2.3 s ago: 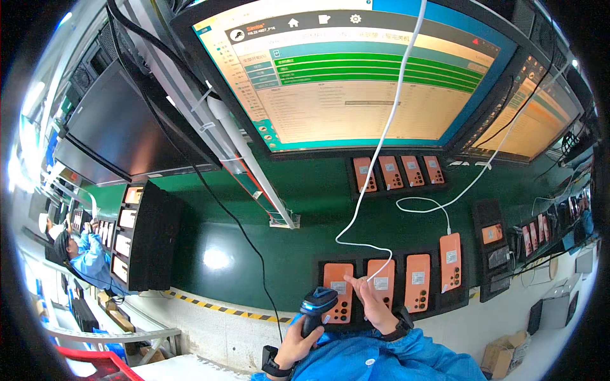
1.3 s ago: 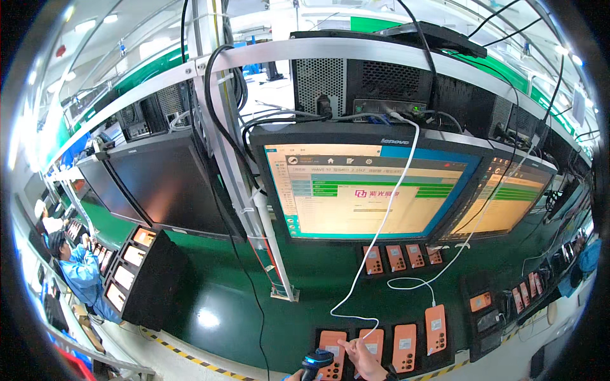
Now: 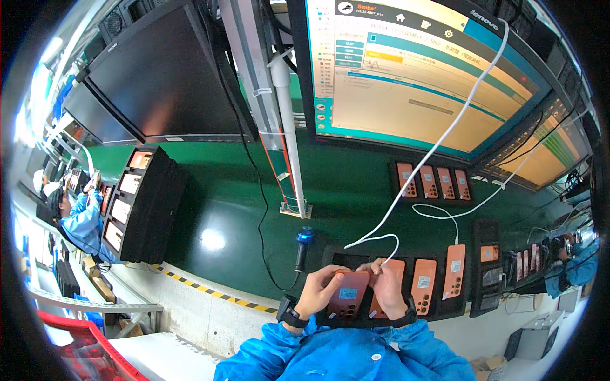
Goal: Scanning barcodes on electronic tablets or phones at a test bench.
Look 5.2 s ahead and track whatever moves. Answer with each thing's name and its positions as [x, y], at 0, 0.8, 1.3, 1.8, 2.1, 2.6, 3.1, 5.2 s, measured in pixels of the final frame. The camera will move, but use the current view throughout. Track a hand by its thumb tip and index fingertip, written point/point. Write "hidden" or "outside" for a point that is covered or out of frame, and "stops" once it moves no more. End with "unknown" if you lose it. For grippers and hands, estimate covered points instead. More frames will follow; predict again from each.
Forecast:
orange phone: [347, 293] [348, 298] [355, 260] stops
orange phone: [455, 271] [455, 271] [455, 271] [443, 274] [443, 275] [451, 284] stops
white USB cable: [425, 159] [419, 163] [364, 117] stops
white USB cable: [476, 207] [476, 207] [476, 207] [484, 185] [492, 186] [522, 189] [564, 190] [564, 190]
left hand: [341, 275]/[346, 270] [341, 283]/[345, 278] [359, 266]/[362, 253] [380, 285]/[378, 273] [380, 285]/[379, 273] [377, 286]/[378, 275] [379, 285]/[379, 276] [411, 293]/[399, 277]
right hand: [381, 262]/[372, 273] [355, 280]/[355, 274] [459, 277]/[465, 265] [441, 242]/[442, 245] [440, 241]/[438, 249] [450, 256]/[444, 253] [437, 272]/[437, 277] [440, 268]/[445, 270]

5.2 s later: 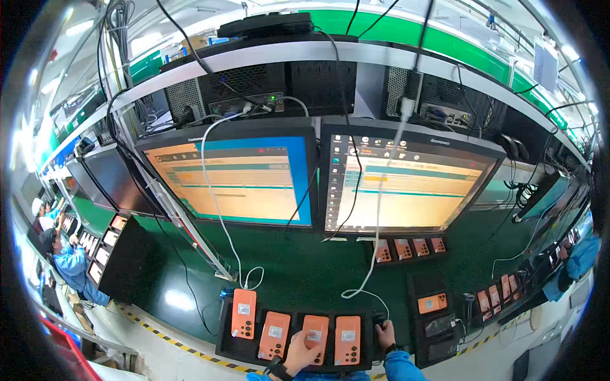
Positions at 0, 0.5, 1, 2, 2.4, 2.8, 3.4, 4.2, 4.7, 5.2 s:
white USB cable: [376, 243] [389, 243] [335, 260] [288, 269] [288, 269] [288, 269] hidden hidden hidden hidden
left hand: [320, 348]/[308, 333] [318, 340]/[315, 331] [332, 349]/[329, 340] outside outside [473, 367]/[471, 365] [496, 324]/[493, 324] [478, 326]/[480, 329] [486, 319]/[483, 322] [492, 302]/[482, 294]
right hand: [375, 326]/[382, 327] [361, 320]/[354, 323] [336, 341]/[333, 338] outside outside outside [487, 371]/[482, 372] [499, 330]/[495, 332] [505, 308]/[501, 313] [508, 317]/[506, 313]

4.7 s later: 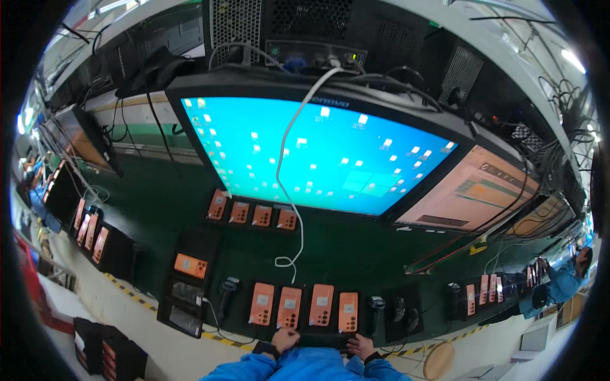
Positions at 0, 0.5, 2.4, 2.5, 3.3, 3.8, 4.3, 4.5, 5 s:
orange phone: [321, 305] [320, 304] [351, 332] [353, 333] [337, 332] stops
left hand: [299, 334]/[298, 335] [326, 317]/[310, 299] [332, 330]/[345, 328] [333, 330]/[345, 328] [328, 341]/[329, 327] [327, 346]/[324, 324] [319, 347]/[328, 329] stops
right hand: [357, 335]/[354, 338] [360, 349]/[360, 342] [363, 310]/[356, 313] [364, 310]/[358, 314] [353, 317]/[347, 316] [356, 319]/[352, 320] stops

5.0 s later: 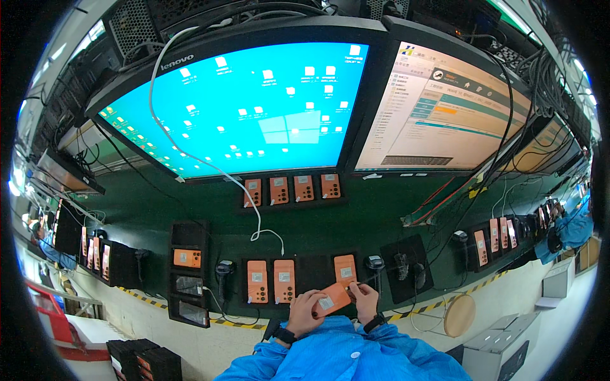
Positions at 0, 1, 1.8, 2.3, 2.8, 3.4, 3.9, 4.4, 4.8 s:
orange phone: [331, 299] [323, 296] [327, 300] [297, 298] [321, 290] [322, 283] stops
black barcode scanner: [376, 269] [376, 269] [376, 269] [376, 269] [357, 287] [344, 296] stops
thin black cable: [370, 279] [350, 270] [389, 276] hidden hidden hidden hidden hidden hidden
left hand: [322, 317]/[326, 297] [324, 314]/[317, 295] [326, 315]/[326, 298] [289, 290]/[313, 292] [316, 280]/[323, 279] [313, 274]/[327, 276] [321, 278]/[334, 284] stops
right hand: [351, 285]/[350, 288] [356, 288]/[351, 291] [380, 275]/[370, 282] [371, 278]/[383, 272] [356, 302]/[360, 287] [344, 309]/[347, 294] stops

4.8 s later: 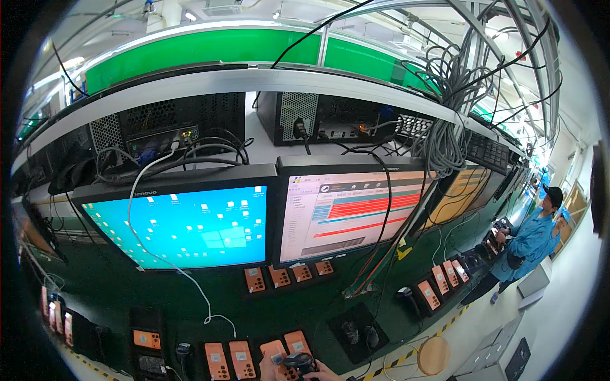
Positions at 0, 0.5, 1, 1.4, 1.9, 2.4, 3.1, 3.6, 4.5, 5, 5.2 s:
orange phone: [276, 358] [278, 360] [275, 365] [280, 364] [288, 365] [288, 363] [268, 344] [264, 349] stops
black barcode scanner: [300, 364] [301, 363] [333, 341] stops
left hand: [276, 353]/[287, 357] [276, 354]/[284, 355] [267, 355]/[275, 356] [282, 361]/[280, 363] [291, 366]/[285, 366] [296, 359]/[290, 360] [292, 354]/[279, 347] [285, 373]/[284, 369] outside outside outside
right hand: [304, 375]/[302, 362] [306, 373]/[304, 363] [327, 349]/[335, 346] [318, 345]/[314, 351] [302, 355]/[300, 355] [308, 356]/[306, 357] [345, 376]/[343, 376] outside outside outside outside

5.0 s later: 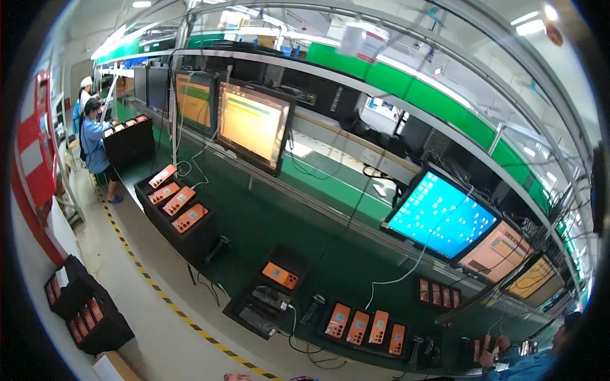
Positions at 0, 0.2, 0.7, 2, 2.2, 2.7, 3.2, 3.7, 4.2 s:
blue and black barcode scanner: hidden hidden hidden [165, 189] [165, 189] [165, 189] [165, 189] [168, 203] [154, 202]
orange phone: [163, 175] [163, 175] [163, 175] [168, 182] [164, 185] [159, 189] [157, 183] stops
white USB cable: [193, 133] [193, 133] [193, 133] [193, 133] [193, 133] [198, 135] [209, 133] [213, 146] [188, 132]
left hand: [246, 377]/[248, 375] [211, 379]/[212, 378] [191, 377]/[193, 377] [169, 194]/[168, 183] [167, 191]/[167, 184] [156, 199]/[162, 194] [155, 185]/[159, 180] [165, 205]/[164, 203] [146, 202]/[146, 204]
right hand: [323, 362]/[320, 364] [298, 358]/[296, 360] [249, 344]/[250, 349] [153, 211]/[155, 212] [171, 202]/[172, 204] [183, 187]/[175, 191] [182, 205]/[178, 211] [185, 241]/[178, 241] [179, 197]/[175, 201]

